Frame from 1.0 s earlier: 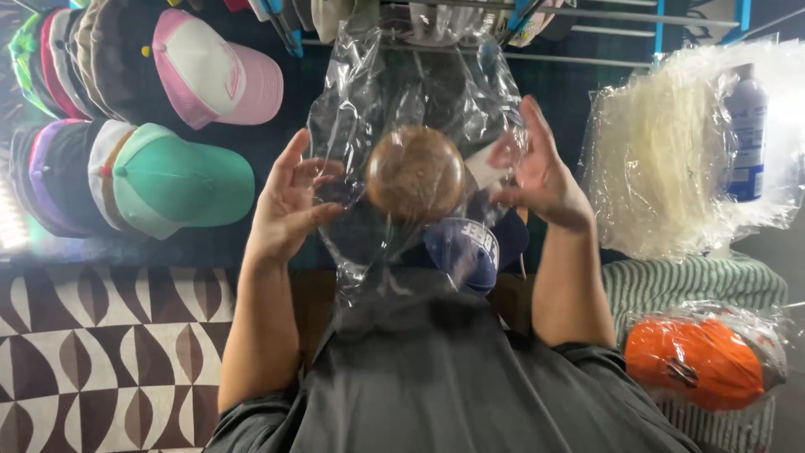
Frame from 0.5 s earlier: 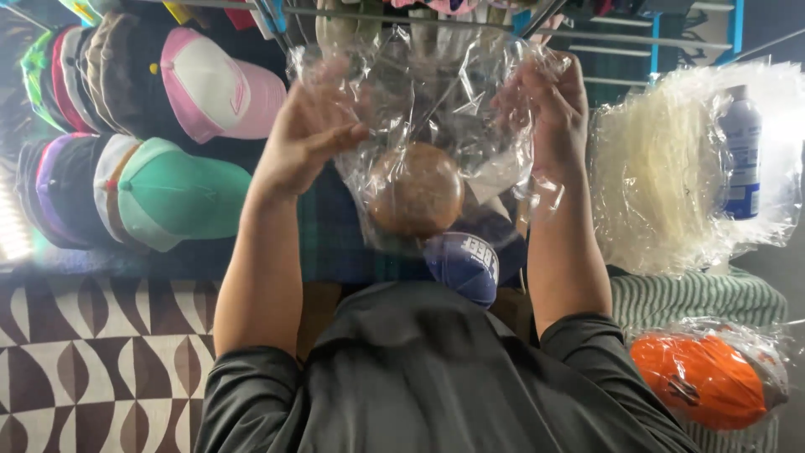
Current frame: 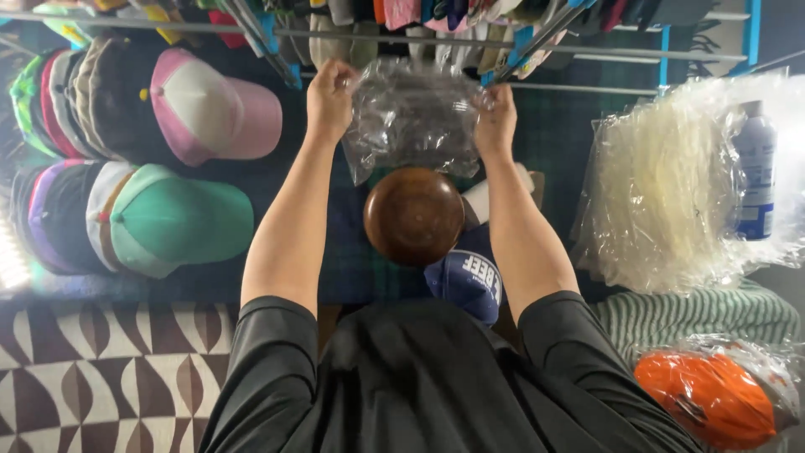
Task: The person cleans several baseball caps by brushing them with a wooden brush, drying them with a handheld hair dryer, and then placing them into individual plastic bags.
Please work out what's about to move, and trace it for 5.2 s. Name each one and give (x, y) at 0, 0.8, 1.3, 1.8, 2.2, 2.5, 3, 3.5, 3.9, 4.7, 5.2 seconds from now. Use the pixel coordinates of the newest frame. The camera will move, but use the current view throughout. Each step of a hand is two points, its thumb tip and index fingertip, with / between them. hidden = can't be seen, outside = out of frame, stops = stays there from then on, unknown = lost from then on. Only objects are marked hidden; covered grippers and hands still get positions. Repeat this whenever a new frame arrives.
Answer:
navy blue baseball cap with white lettering: (468, 277) (468, 277) (468, 277) (468, 277) (468, 277) (468, 277) (468, 277) (477, 281) (525, 252) (430, 308) (424, 231)
left hand: (347, 83)/(355, 81) (364, 74)/(371, 79) (394, 143)/(391, 103) (402, 119)/(386, 83) (390, 120)/(378, 87) (390, 110)/(368, 87) (370, 109)/(352, 88) (361, 256)/(365, 245) (462, 318)/(461, 264) (407, 308)/(417, 272) (384, 184)/(391, 179)
right hand: (479, 103)/(486, 99) (434, 122)/(444, 69) (410, 125)/(421, 103) (415, 110)/(424, 85) (414, 110)/(437, 86) (418, 110)/(435, 80) (475, 231)/(486, 211) (482, 294)/(481, 273) (550, 268)/(558, 244) (490, 313)/(485, 277) (463, 174)/(456, 169)

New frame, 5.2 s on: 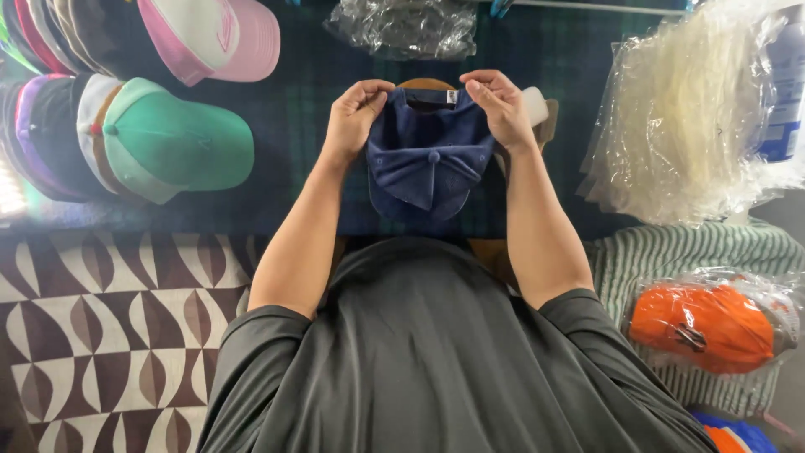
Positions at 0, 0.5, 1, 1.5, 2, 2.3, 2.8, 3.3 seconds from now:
left hand: (386, 95)/(393, 89) (383, 84)/(390, 84) (352, 142)/(355, 146) (377, 174)/(377, 173) (420, 97)/(424, 82) (409, 83)/(415, 79) (357, 117)/(366, 107) (360, 113)/(365, 97)
right hand: (471, 83)/(463, 79) (461, 66)/(451, 80) (495, 107)/(491, 115) (459, 181)/(460, 178) (440, 104)/(430, 81) (438, 83)/(425, 80) (464, 122)/(462, 101) (468, 119)/(466, 98)

